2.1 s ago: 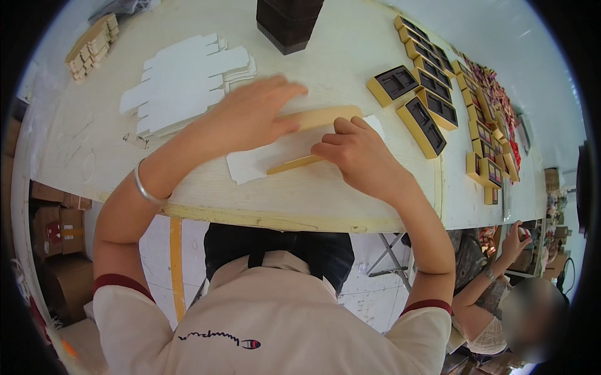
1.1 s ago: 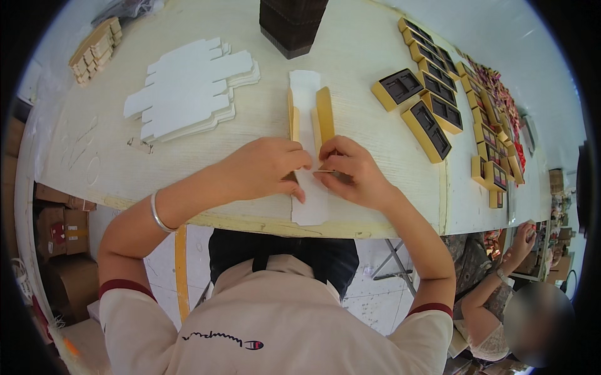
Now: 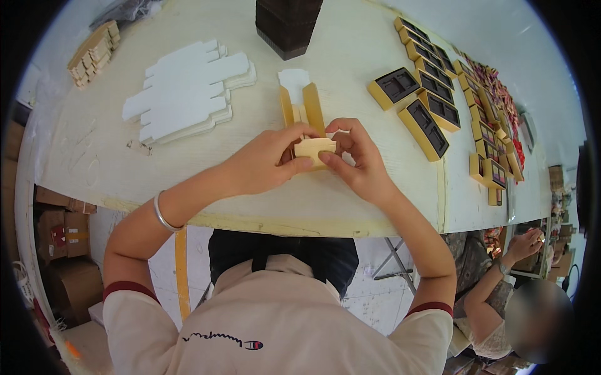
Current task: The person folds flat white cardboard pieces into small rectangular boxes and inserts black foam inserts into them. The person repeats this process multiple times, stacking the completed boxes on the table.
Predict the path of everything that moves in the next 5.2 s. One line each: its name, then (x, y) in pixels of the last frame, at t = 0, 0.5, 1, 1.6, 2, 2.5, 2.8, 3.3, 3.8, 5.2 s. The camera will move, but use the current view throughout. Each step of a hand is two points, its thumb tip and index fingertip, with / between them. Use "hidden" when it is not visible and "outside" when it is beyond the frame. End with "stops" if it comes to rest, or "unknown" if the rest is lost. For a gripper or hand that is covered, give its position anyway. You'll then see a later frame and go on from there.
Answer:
gold and white folding cardboard box: (306, 129) (309, 129) (321, 106) (310, 114) (301, 110) (306, 122) (305, 118) (305, 112) (308, 119) (319, 126)
left hand: (311, 163)/(312, 146) (306, 167)/(302, 161) (297, 141)/(307, 121) (303, 158)/(301, 144) (301, 149)/(297, 143) (302, 155)/(309, 137) (303, 147)/(308, 121) (303, 131)/(304, 118) (282, 152)/(280, 144) (299, 166)/(283, 151)
right hand: (322, 160)/(326, 138) (321, 176)/(319, 163) (332, 146)/(330, 136) (324, 153)/(328, 142) (335, 172)/(322, 135) (321, 155)/(329, 138) (318, 152)/(321, 124) (316, 151)/(315, 137) (331, 141)/(325, 131) (343, 99)/(346, 90)

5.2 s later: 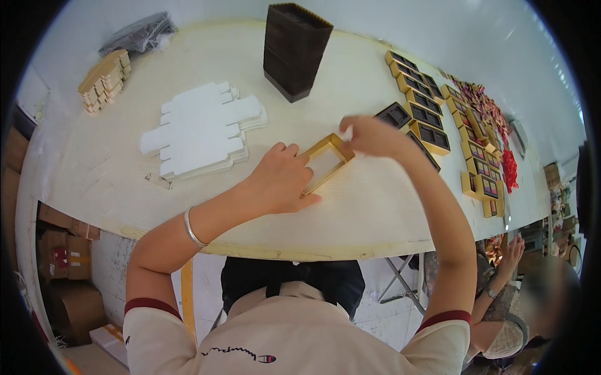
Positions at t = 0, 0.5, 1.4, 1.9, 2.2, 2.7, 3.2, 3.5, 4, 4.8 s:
gold and white folding cardboard box: (324, 163) (324, 160) (328, 164) (327, 165) (327, 165) (327, 165) (337, 179) (337, 185) (341, 197) (323, 194)
black tray insert: hidden (296, 15) (297, 17) (309, 29) (316, 40) (411, 103) (343, 164) (343, 175) (346, 188) (328, 188)
tall stack of black tray inserts: (295, 53) (295, 53) (292, 53) (302, 62) (308, 74) (309, 79) stops
left hand: (308, 200)/(293, 187) (303, 182)/(310, 144) (306, 187)/(313, 149) (271, 65)/(248, 22) (306, 44)/(296, 23) (306, 103)/(291, 47) (313, 191)/(321, 150) (312, 195)/(324, 156) (315, 204)/(335, 164) (321, 228)/(339, 176)
right hand: (344, 137)/(346, 128) (312, 31)/(318, 29) (304, 29)/(315, 28) (341, 58)/(340, 55) (349, 62)/(352, 64) (458, 87)/(445, 85) (364, 127)/(357, 137) (365, 189)/(365, 155) (357, 214)/(357, 184) (322, 239)/(340, 194)

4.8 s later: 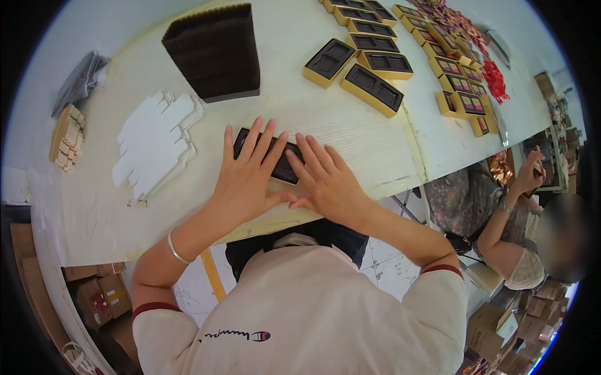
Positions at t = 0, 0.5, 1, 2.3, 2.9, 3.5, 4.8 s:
gold and white folding cardboard box: (273, 161) (365, 104) (344, 90) (352, 93) stops
gold and white folding cardboard box: hidden hidden (149, 142) (279, 190) (288, 187) (287, 178) (282, 177)
black tray insert: (273, 156) (365, 99) (344, 84) (353, 88) stops
left hand: (288, 193)/(286, 137) (213, 182)/(201, 146) (164, 187)/(154, 171) (280, 232)/(278, 216) (279, 201)/(271, 191) (269, 169)/(273, 169) (267, 226)/(277, 181)
right hand: (289, 204)/(293, 155) (388, 124)/(383, 104) (343, 113)/(336, 95) (311, 224)/(305, 211) (297, 217)/(285, 183) (308, 195)/(303, 183) (296, 224)/(293, 198)

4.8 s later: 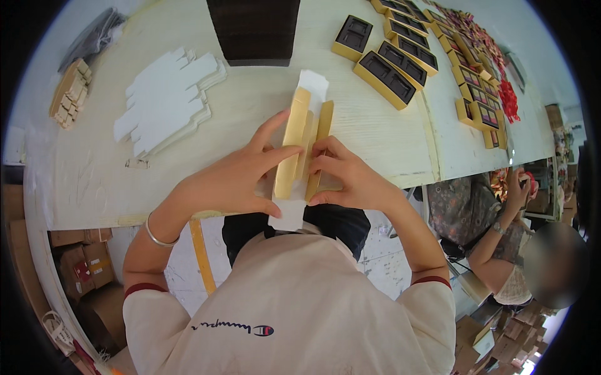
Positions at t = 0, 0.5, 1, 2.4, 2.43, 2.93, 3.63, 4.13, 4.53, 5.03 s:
gold and white folding cardboard box: (303, 152) (298, 137) (296, 141) (302, 138) (302, 139) (281, 144) (283, 145) (285, 159) (282, 151) (283, 148)
left hand: (279, 203)/(297, 156) (302, 178)/(296, 166) (302, 180)/(292, 181) (289, 176)/(287, 171) (287, 175)/(285, 170) (277, 187)/(280, 169) (288, 186)/(286, 181) (283, 205)/(284, 185) (284, 187)/(279, 178) (277, 188)/(274, 182)
right hand: (311, 203)/(312, 176) (302, 177)/(309, 169) (314, 198)/(308, 181) (313, 184)/(309, 172) (311, 183)/(307, 171) (312, 184)/(304, 171) (301, 187)/(300, 175) (297, 196)/(300, 185) (293, 185)/(295, 172) (297, 196)/(284, 181)

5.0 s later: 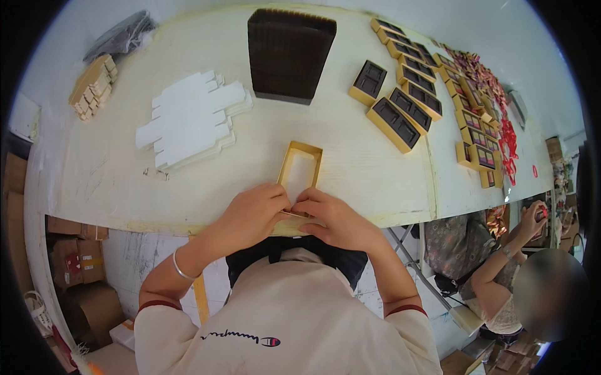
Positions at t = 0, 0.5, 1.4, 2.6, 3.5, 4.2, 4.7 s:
gold and white folding cardboard box: (299, 180) (293, 177) (298, 181) (295, 191) (281, 199) (376, 127) (370, 124)
black tray insert: (292, 22) (292, 22) (352, 71) (296, 189) (282, 195) (377, 123) (372, 119)
left hand: (289, 216)/(287, 209) (289, 215)/(282, 195) (274, 201)/(272, 160) (307, 227)/(308, 169) (296, 227)/(287, 170) (400, 313)/(433, 255) unknown
right hand: (306, 225)/(297, 210) (330, 186)/(324, 161) (391, 68)/(384, 80) (331, 215)/(318, 205) (287, 242)/(300, 197) (400, 155)/(420, 133) (364, 165)/(382, 133)

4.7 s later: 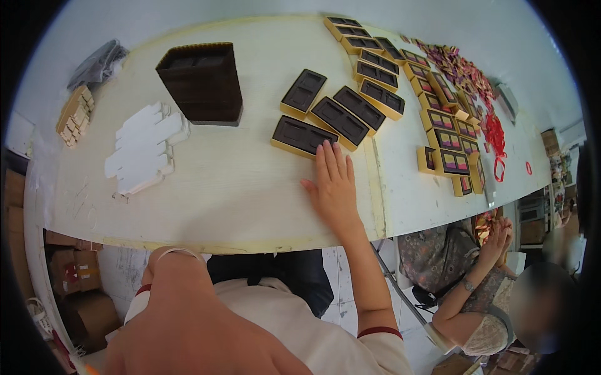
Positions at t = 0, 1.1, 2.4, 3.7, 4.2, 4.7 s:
gold and white folding cardboard box: (143, 148) (139, 137) (250, 210) (251, 223) (245, 216) (252, 220)
right hand: (304, 181)/(320, 147) (169, 160)/(164, 156) (272, 239)/(272, 234) (253, 249)/(253, 242) (290, 223)/(283, 209) (263, 254)/(263, 244)

